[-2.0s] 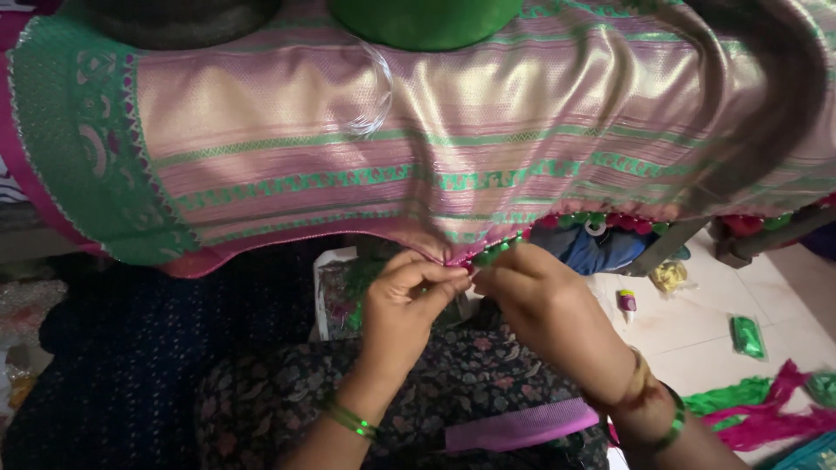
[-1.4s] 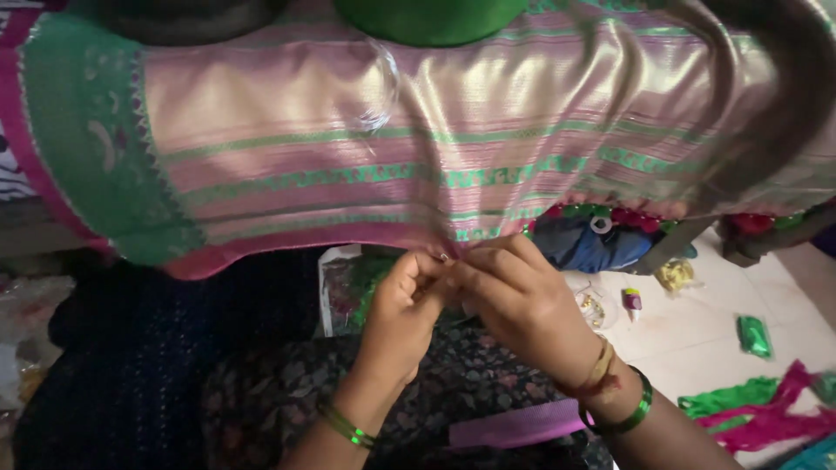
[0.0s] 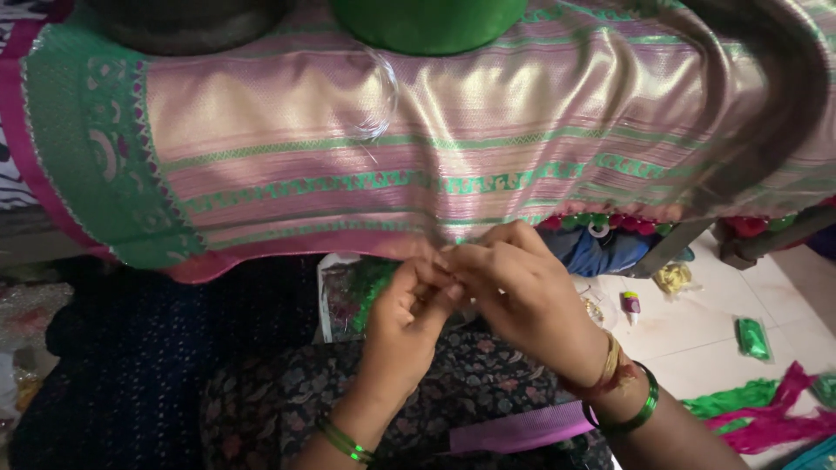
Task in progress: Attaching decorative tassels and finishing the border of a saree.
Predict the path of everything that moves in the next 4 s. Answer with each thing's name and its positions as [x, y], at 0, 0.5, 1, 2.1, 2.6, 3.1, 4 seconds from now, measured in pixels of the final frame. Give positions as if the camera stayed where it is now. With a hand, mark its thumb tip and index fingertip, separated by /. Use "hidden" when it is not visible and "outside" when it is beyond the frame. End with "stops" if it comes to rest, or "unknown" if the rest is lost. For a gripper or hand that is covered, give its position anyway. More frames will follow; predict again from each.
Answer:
left hand: [456, 287]/[450, 280] [450, 288]/[447, 284] [459, 290]/[461, 288] [438, 285]/[468, 252] [446, 267]/[438, 273] [468, 282]/[467, 277] [452, 283]/[441, 273]
right hand: [459, 280]/[449, 251] [462, 302]/[447, 274] [481, 294]/[477, 275] [484, 302]/[483, 288] [498, 293]/[470, 277] [493, 301]/[486, 288] [472, 281]/[472, 258]

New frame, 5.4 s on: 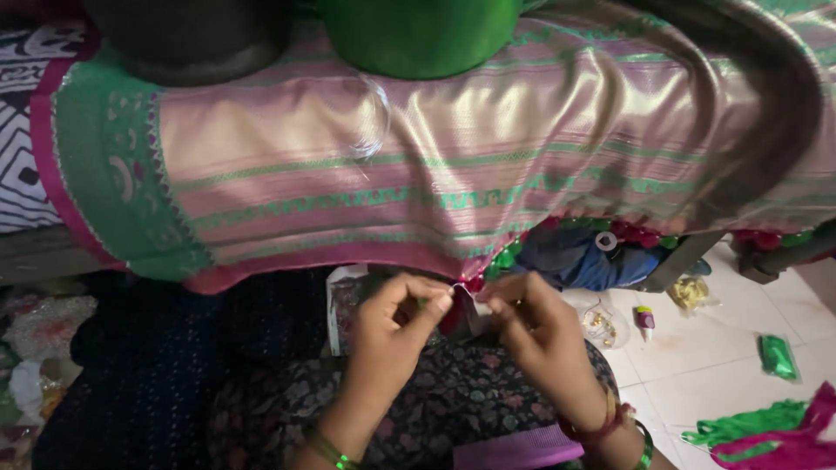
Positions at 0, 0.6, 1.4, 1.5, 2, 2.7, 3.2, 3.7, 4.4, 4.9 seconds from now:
large black-handled scissors: hidden hidden hidden hidden outside [540, 355] [560, 349] [608, 306] [536, 272] [553, 372]
pink silk thread bundle: [453, 313] [453, 313] [459, 309] [461, 309] [472, 305] hidden hidden hidden [448, 292] [423, 342]
left hand: [441, 297]/[440, 296] [445, 304]/[447, 297] [458, 265]/[452, 257] [457, 259]/[452, 257] [474, 267]/[468, 265] [407, 269]/[403, 273] [416, 277]/[411, 280] [453, 250]/[457, 258] [453, 277]/[466, 279] [418, 329]/[430, 328]
right hand: [497, 306]/[494, 300] [720, 203]/[686, 211] outside outside/[547, 463] outside/[649, 464] [574, 422]/[575, 415] [579, 416]/[595, 408] [637, 386]/[653, 337] [566, 336]/[579, 279] [613, 413]/[587, 386]

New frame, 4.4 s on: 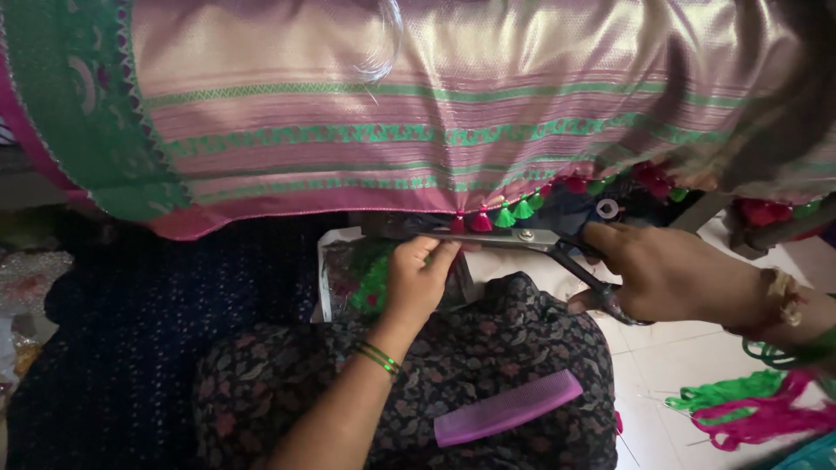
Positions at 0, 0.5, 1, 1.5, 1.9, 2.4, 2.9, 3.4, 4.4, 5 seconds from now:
large black-handled scissors: [542, 240] [551, 342] [507, 425] stops
pink silk thread bundle: [453, 255] [424, 308] [388, 385] [381, 343] [437, 286] [486, 273] [557, 269] [510, 313] hidden hidden
left hand: [458, 240]/[470, 244] [418, 294]/[430, 295] [362, 428]/[375, 434] [298, 366]/[316, 366] [449, 246]/[445, 222] [465, 219]/[481, 216] [515, 233]/[517, 237] [509, 339]/[490, 341] [457, 254]/[462, 249] [464, 262]/[470, 250]
right hand: [574, 302]/[589, 245] [614, 382]/[589, 356] [462, 315]/[457, 306] [459, 297]/[446, 288] [521, 262]/[524, 250] [522, 280]/[520, 269] [598, 272]/[600, 264] [547, 293]/[541, 291] [482, 266]/[478, 268] [490, 278]/[484, 265]

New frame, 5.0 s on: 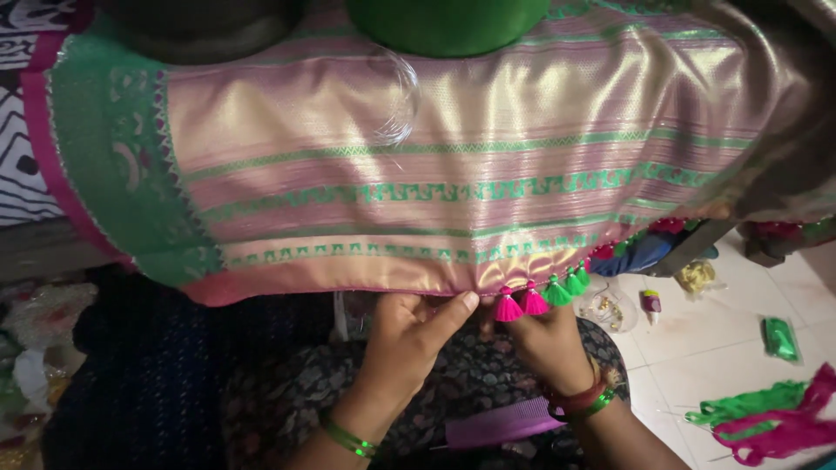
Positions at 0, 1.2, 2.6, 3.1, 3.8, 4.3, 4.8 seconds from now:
pink silk thread bundle: hidden hidden [541, 227] [645, 235] [572, 360] [453, 316] [460, 293]
left hand: [471, 299]/[478, 284] [468, 292]/[481, 287] [452, 268]/[478, 277] [449, 271]/[469, 274] [444, 291]/[450, 284] [449, 308]/[465, 302] [441, 262]/[453, 256]
right hand: [499, 306]/[493, 292] [483, 298]/[483, 272] [691, 145]/[687, 171] unknown

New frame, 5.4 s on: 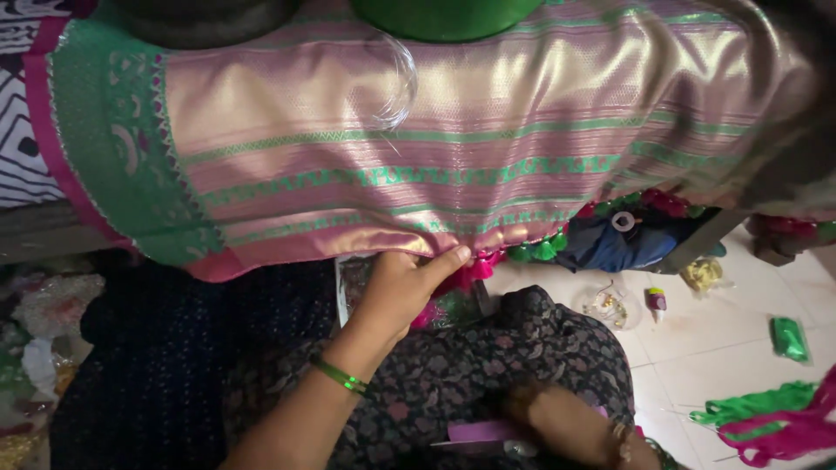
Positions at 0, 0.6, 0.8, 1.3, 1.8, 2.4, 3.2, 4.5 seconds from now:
purple plastic comb: [509, 430] [517, 441] [518, 423] [526, 341] [529, 369] [506, 414] stops
pink silk thread bundle: [457, 281] [453, 295] [437, 287] [445, 300] [440, 303] [457, 310] [464, 307] [480, 313]
left hand: [462, 256]/[466, 256] [456, 254]/[456, 252] [450, 249]/[456, 245] [453, 251]/[457, 264] [448, 253]/[443, 261] [464, 267]/[470, 260] [470, 311]/[465, 305] [452, 286]/[458, 279]
right hand: [528, 423]/[505, 412] [539, 434]/[536, 418] [534, 426]/[514, 416] [518, 361]/[482, 345] [521, 400]/[501, 396] [510, 260]/[495, 245] [481, 263]/[469, 279] [491, 330]/[478, 348]

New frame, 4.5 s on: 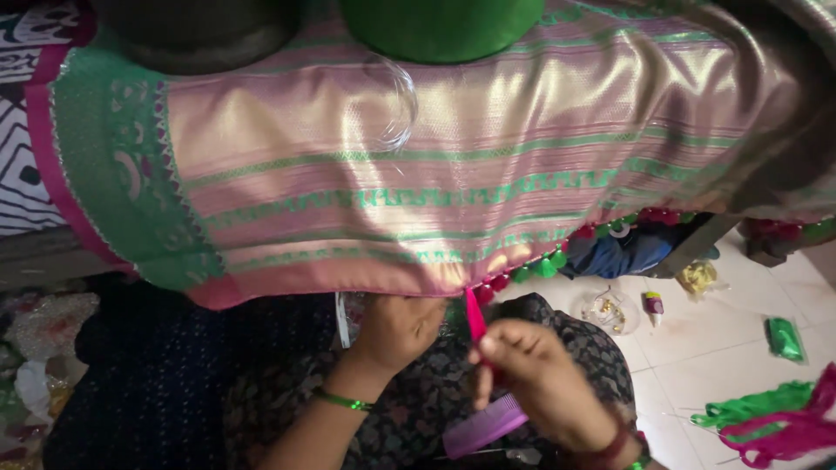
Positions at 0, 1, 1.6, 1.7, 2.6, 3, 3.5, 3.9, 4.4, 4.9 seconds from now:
pink silk thread bundle: [477, 324] [466, 329] [455, 322] [456, 311] [469, 307] [463, 334] [458, 307] [455, 317] [452, 328] [449, 340]
left hand: [448, 298]/[454, 291] [463, 290]/[465, 278] [455, 294]/[443, 282] [452, 281]/[443, 261] [469, 287]/[471, 282] [470, 287]/[478, 295] [442, 279]/[453, 281] [458, 298]/[468, 296] [453, 278]/[463, 284] [456, 290]/[461, 295]
right hand: [488, 341]/[475, 360] [477, 293]/[468, 302] [466, 265]/[461, 278] [478, 286]/[473, 306] [392, 188]/[404, 172] [495, 359]/[478, 344] [813, 298]/[804, 302] [457, 353]/[433, 309] [491, 339]/[486, 330] [447, 297]/[426, 278]

